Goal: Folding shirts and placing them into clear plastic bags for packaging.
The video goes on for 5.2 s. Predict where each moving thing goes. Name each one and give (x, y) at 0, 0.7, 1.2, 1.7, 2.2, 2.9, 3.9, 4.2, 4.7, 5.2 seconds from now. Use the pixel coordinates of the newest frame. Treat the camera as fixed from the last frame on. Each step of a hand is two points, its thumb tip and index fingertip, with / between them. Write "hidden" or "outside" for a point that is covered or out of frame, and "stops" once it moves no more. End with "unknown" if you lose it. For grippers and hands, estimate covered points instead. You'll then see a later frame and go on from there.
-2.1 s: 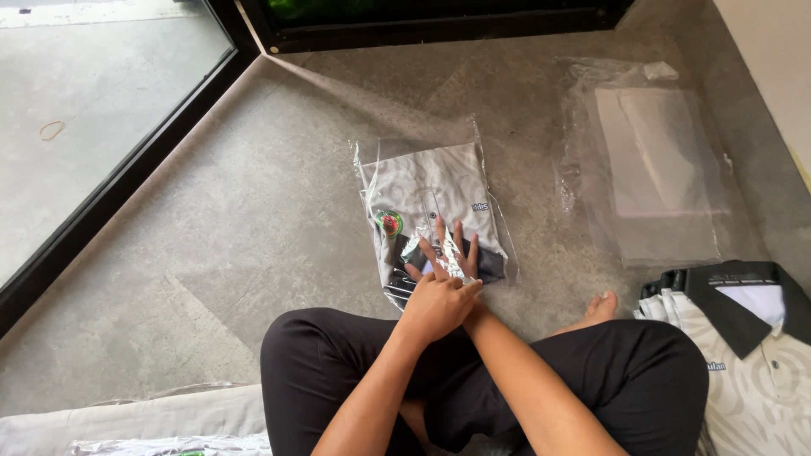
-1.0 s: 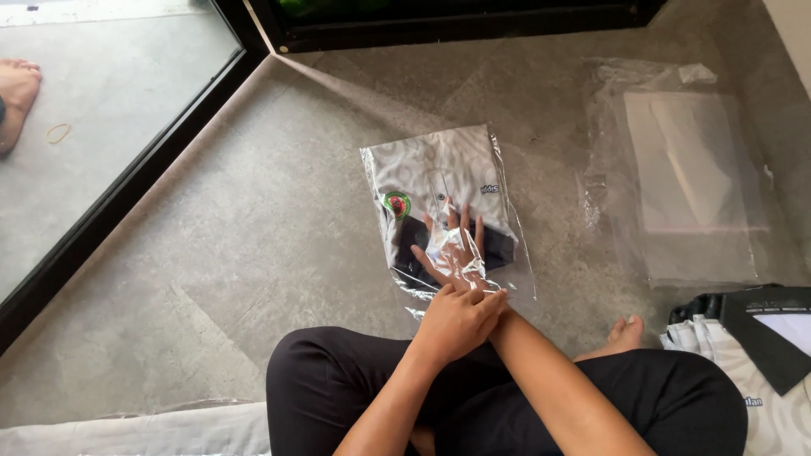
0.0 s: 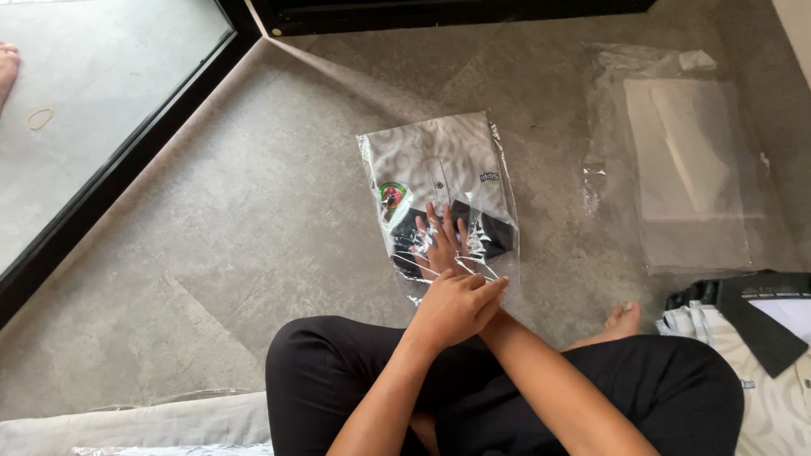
folded grey polo shirt with black collar: (437, 190) (439, 196) (438, 198) (434, 195) (437, 194) (447, 181) (448, 191) (453, 193) (450, 207) (450, 209)
clear plastic bag: (440, 205) (441, 209) (441, 212) (437, 209) (441, 209) (450, 197) (449, 206) (454, 208) (449, 226) (448, 228)
left hand: (496, 294)/(504, 283) (484, 282)/(479, 267) (423, 245)/(420, 240) (436, 269)/(421, 250) (436, 270)/(417, 250) (462, 219)/(422, 196) (456, 230)/(424, 197) (484, 207)/(471, 190) (529, 192)/(486, 200) (483, 198)/(476, 199)
right hand: (413, 251)/(416, 218) (430, 262)/(444, 228) (475, 314)/(484, 331) (503, 235)/(510, 230) (513, 247)/(518, 239) (469, 232)/(474, 200) (488, 215)/(498, 204) (510, 206)/(526, 204) (532, 199)/(510, 207) (513, 213)/(502, 229)

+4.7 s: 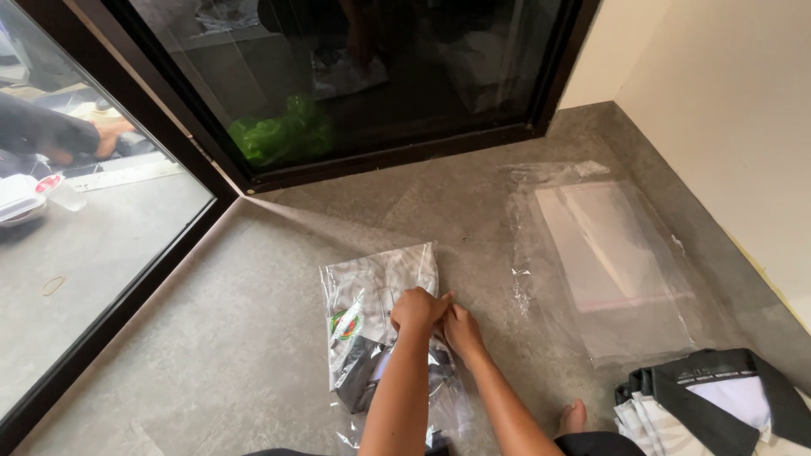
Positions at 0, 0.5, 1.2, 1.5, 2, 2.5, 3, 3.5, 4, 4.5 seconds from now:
folded grey polo shirt with black collar: (383, 324) (384, 325) (439, 303) (430, 289) (394, 311) (385, 306) (386, 309) (375, 317) (366, 322) (366, 324)
clear plastic bag: (385, 342) (386, 343) (438, 328) (429, 314) (398, 332) (389, 326) (391, 323) (380, 332) (374, 335) (375, 337)
left hand: (455, 298)/(423, 308) (420, 307)/(418, 308) (448, 281)/(444, 279) (407, 284)/(412, 277) (345, 333)/(328, 328) (335, 331)/(322, 324) (391, 401)/(397, 393) (374, 373)/(374, 372) (374, 380)/(373, 377) (381, 385)/(377, 383)
right hand: (448, 308)/(437, 316) (435, 323)/(430, 339) (475, 295)/(474, 297) (470, 285)/(471, 303) (450, 314)/(463, 307) (436, 315)/(448, 304) (413, 338)/(414, 335) (379, 447)/(380, 424) (386, 378)/(368, 343) (368, 387)/(360, 354)

